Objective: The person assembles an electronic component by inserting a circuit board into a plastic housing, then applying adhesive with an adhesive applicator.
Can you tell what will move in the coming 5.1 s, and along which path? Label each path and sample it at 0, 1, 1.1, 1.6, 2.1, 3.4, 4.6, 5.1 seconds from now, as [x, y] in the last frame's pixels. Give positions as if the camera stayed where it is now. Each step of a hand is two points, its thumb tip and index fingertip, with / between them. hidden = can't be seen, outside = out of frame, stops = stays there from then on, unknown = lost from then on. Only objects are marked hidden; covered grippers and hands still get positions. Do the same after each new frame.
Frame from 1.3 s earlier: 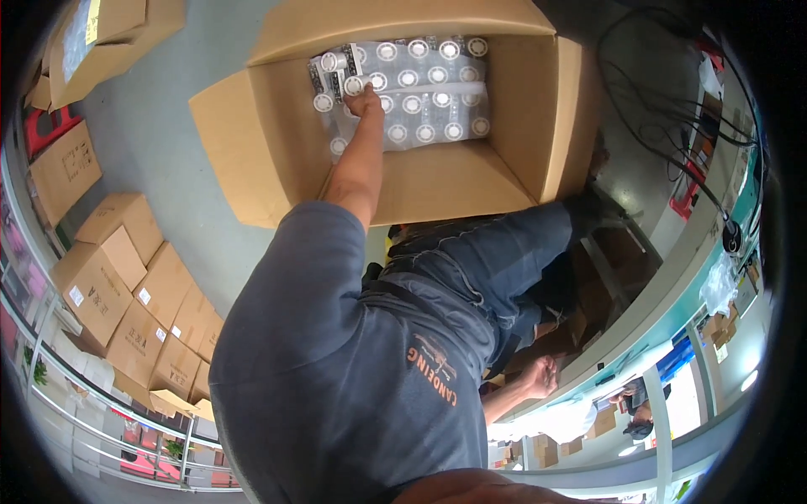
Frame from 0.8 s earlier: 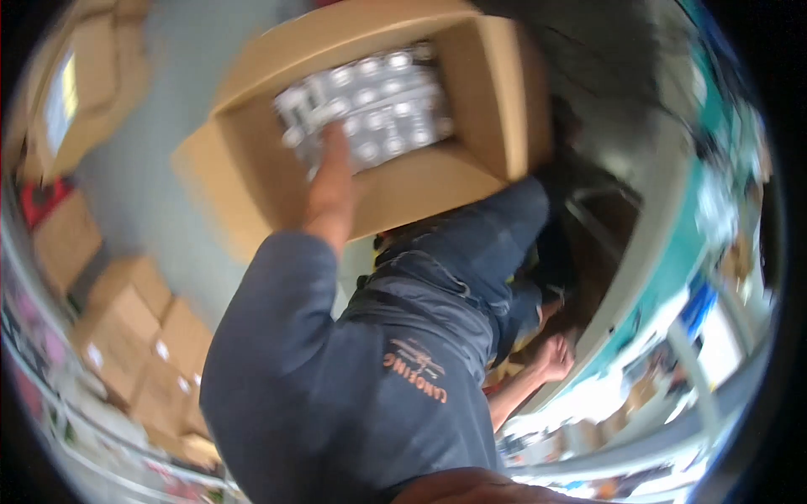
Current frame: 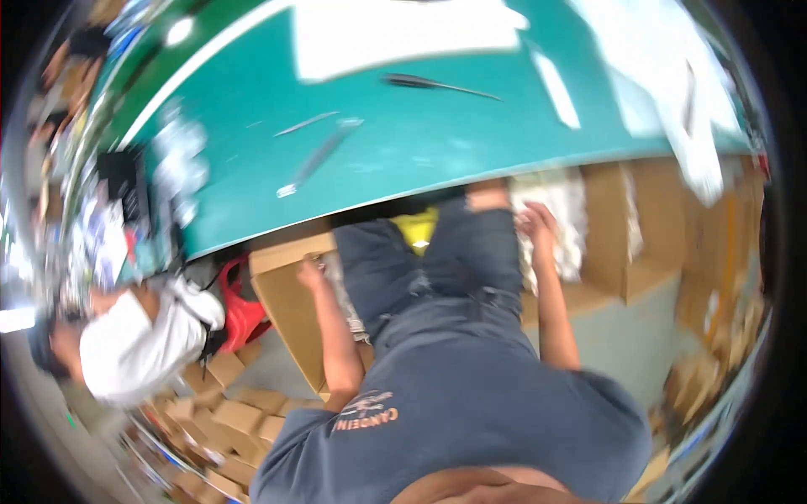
white plastic housing with circuit board: hidden [545, 241] [555, 241] [571, 195] [558, 194] [724, 377] [545, 77] [369, 187]
left hand: [305, 255]/[309, 255] [325, 217]/[320, 210] [335, 218]/[333, 211] [341, 205]/[336, 196] [351, 198]/[340, 187] [353, 199]/[348, 191] [365, 200]/[354, 193] [362, 215]/[367, 176]
right hand: [527, 209]/[520, 198] [528, 237]/[533, 247] [534, 235]/[538, 245] [572, 199]/[560, 198] [561, 207]/[544, 196] [700, 399]/[736, 350] [532, 107]/[485, 86] [398, 207]/[374, 183]

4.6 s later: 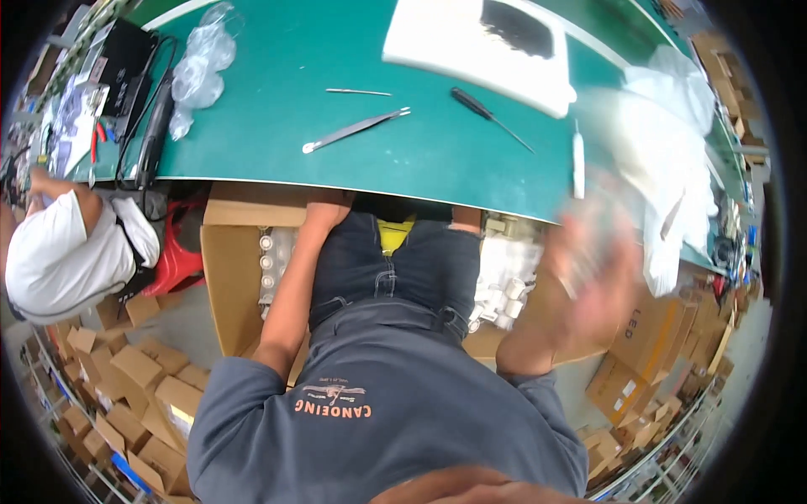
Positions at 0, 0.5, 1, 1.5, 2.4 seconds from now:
white plastic housing with circuit board: [614, 170] [419, 180] [404, 159] [660, 181] [269, 94]
left hand: [356, 187]/[347, 176] [402, 203]/[412, 168] [393, 184]/[401, 157] [429, 159]/[429, 156] [415, 151]/[414, 145]
right hand: [598, 187]/[561, 150] [447, 211]/[424, 179] [427, 192]/[400, 174] [667, 433]/[669, 422] [257, 261]/[294, 176]

